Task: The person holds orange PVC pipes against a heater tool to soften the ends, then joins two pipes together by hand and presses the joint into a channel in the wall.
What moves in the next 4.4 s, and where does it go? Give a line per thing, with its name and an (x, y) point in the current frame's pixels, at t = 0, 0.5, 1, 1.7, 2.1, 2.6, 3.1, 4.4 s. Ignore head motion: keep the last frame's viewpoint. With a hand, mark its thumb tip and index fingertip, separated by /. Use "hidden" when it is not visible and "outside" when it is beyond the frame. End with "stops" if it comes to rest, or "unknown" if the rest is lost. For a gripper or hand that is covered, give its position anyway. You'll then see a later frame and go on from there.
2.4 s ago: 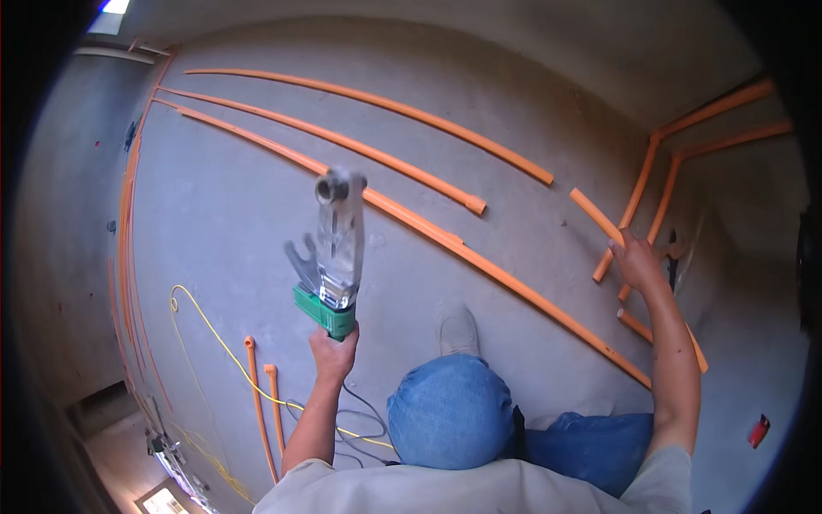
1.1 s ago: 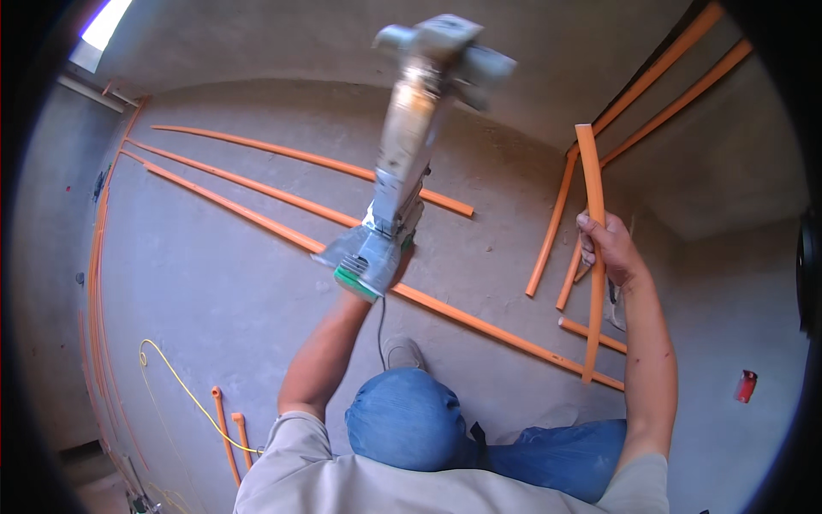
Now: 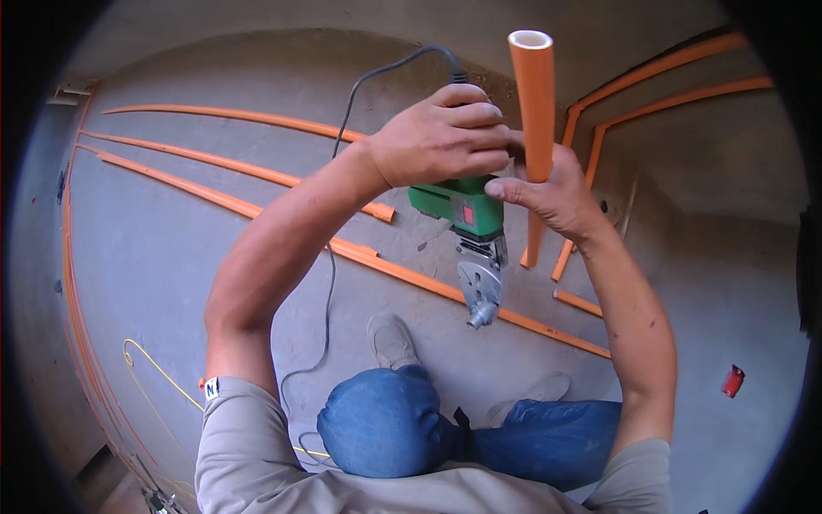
green pipe welding heater with cord: (478, 234) (488, 215) (467, 244) (503, 272) (498, 241) (453, 192) (443, 183) (445, 175)
short orange pipe: (538, 167) (551, 141) (472, 197) (549, 217) (506, 174) (481, 142) (485, 151) (484, 158)
long orange pipe with coupling: (231, 164) (231, 164) (231, 164) (231, 164) (231, 164) (231, 164) (273, 194) (280, 195)
left hand: (477, 157)/(489, 154) (507, 137)/(523, 132) (397, 208)/(441, 187) (412, 251)/(406, 245) (173, 148)/(160, 135) (263, 123)/(251, 93) (384, 229)/(390, 212) (379, 232)/(384, 223)
right hand: (485, 196)/(488, 154) (484, 158)/(496, 127) (440, 199)/(450, 162) (505, 222)/(514, 187) (477, 174)/(493, 163) (450, 135)/(460, 137) (455, 140)/(468, 143) (449, 127)/(461, 137)

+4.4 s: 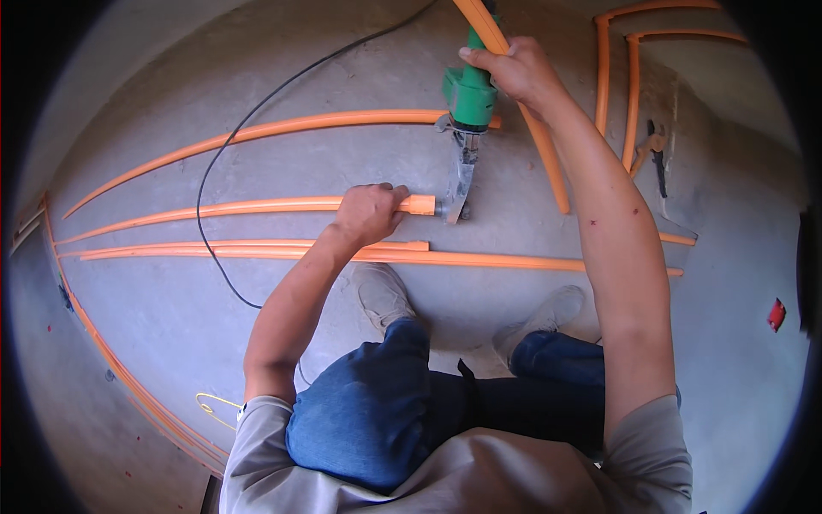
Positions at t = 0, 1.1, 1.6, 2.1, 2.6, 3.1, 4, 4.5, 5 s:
green pipe welding heater with cord: (470, 121) (469, 116) (469, 114) (467, 118) (465, 116) (461, 111) (459, 114) (460, 113) (453, 108)
short orange pipe: (520, 87) (522, 91) (521, 97) (522, 100) (571, 110) (589, 214) (569, 214) (570, 218) (561, 217)
left hand: (397, 209)/(399, 194) (399, 206)/(402, 191) (402, 207)/(403, 190) (404, 205)/(404, 189) (405, 209)/(405, 189) (405, 206)/(401, 190) (409, 206)/(403, 193) (411, 206)/(404, 191) (418, 208)/(406, 194)
right hand: (460, 53)/(477, 61) (458, 40)/(479, 53) (457, 40)/(484, 58) (453, 53)/(479, 64) (526, 42)/(526, 66) (533, 210)/(553, 204) (516, 213)/(535, 206) (516, 214)/(530, 207) (501, 212)/(507, 204)

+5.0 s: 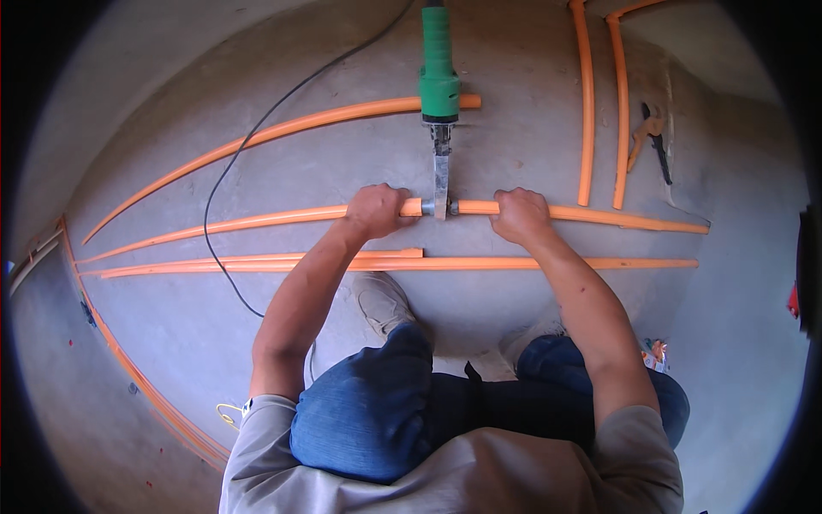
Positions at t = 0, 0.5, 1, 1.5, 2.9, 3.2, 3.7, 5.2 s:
green pipe welding heater with cord: (439, 113) (438, 107) (395, 135) (349, 147) (429, 126) (424, 113) (443, 133) (451, 122)
short orange pipe: (559, 212) (560, 208) (562, 205) (586, 182) (603, 220) (597, 225) (572, 189) (509, 75)
long orange pipe with coupling: (259, 220) (258, 219) (260, 214) (233, 235) (233, 235) (233, 235) (233, 235) (260, 222)
left hand: (412, 215)/(400, 202) (406, 216)/(398, 207) (404, 213)/(398, 203) (279, 122)/(293, 134) (450, 30)/(407, 56) (449, 16)/(407, 40) (475, 41)/(431, 65) (394, 219)/(396, 201)
right hand: (496, 212)/(503, 204) (498, 211)/(504, 205) (505, 209)/(506, 206) (523, 184)/(524, 180) (547, 188)/(552, 186) (535, 201)/(540, 198) (514, 151)/(529, 151) (440, 41)/(469, 43)

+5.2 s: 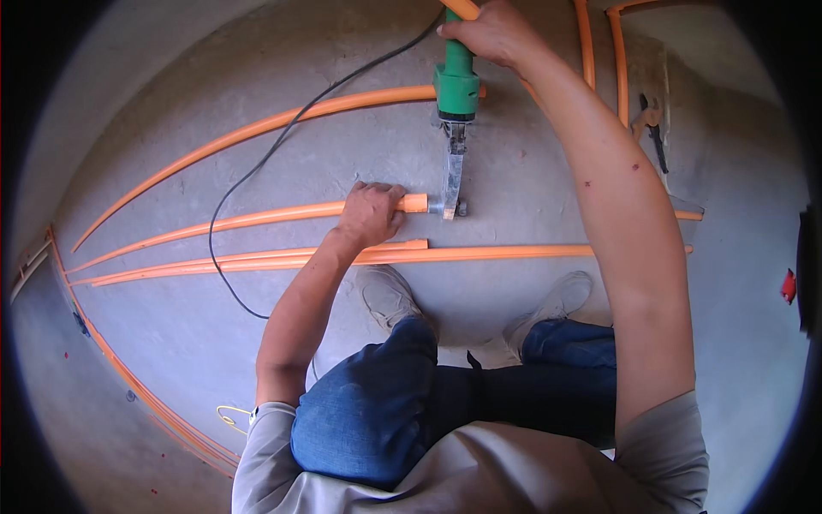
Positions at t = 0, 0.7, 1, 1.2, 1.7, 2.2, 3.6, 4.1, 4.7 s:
short orange pipe: (516, 67) (511, 80) (508, 77) (504, 76) (505, 75) (609, 179) (563, 203) stops
left hand: (396, 210)/(397, 193) (400, 215)/(400, 202) (409, 215)/(402, 200) stops
right hand: (448, 31)/(475, 33) (431, 26)/(461, 39) (426, 26)/(458, 41) (423, 27)/(455, 39) (425, 34)/(461, 41) (531, 178)/(536, 166) (494, 209)/(501, 201) stops

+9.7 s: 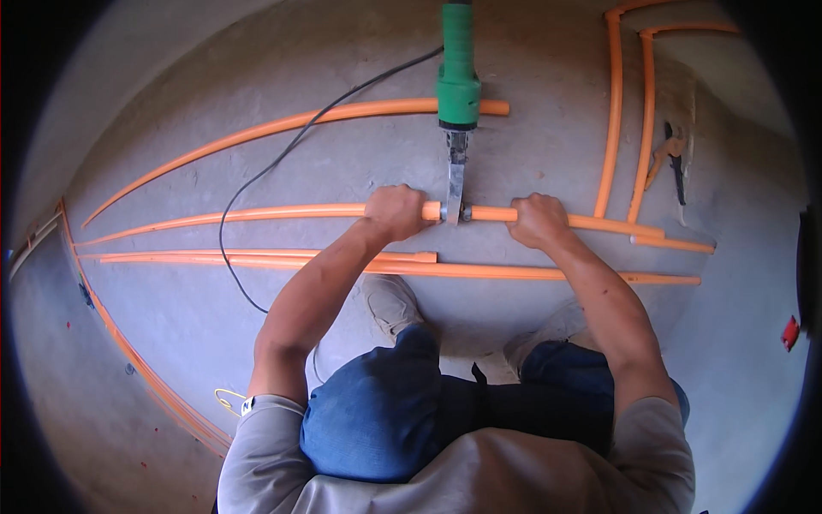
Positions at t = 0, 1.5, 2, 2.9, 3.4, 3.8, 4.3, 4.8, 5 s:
green pipe welding heater with cord: (459, 118) (456, 130) (442, 127) (447, 129) (459, 124) (469, 118) (465, 114) (458, 116) (458, 117)
long orange pipe with coupling: (267, 212) (274, 212) (285, 213) (279, 212) (270, 213) (255, 214) (261, 213) stops
right hand: (513, 219)/(518, 212) (520, 224)/(522, 221) (506, 225)/(511, 218) (512, 223)/(513, 220) (511, 221)/(512, 217) (508, 218)/(514, 210) (499, 217)/(511, 208) stops

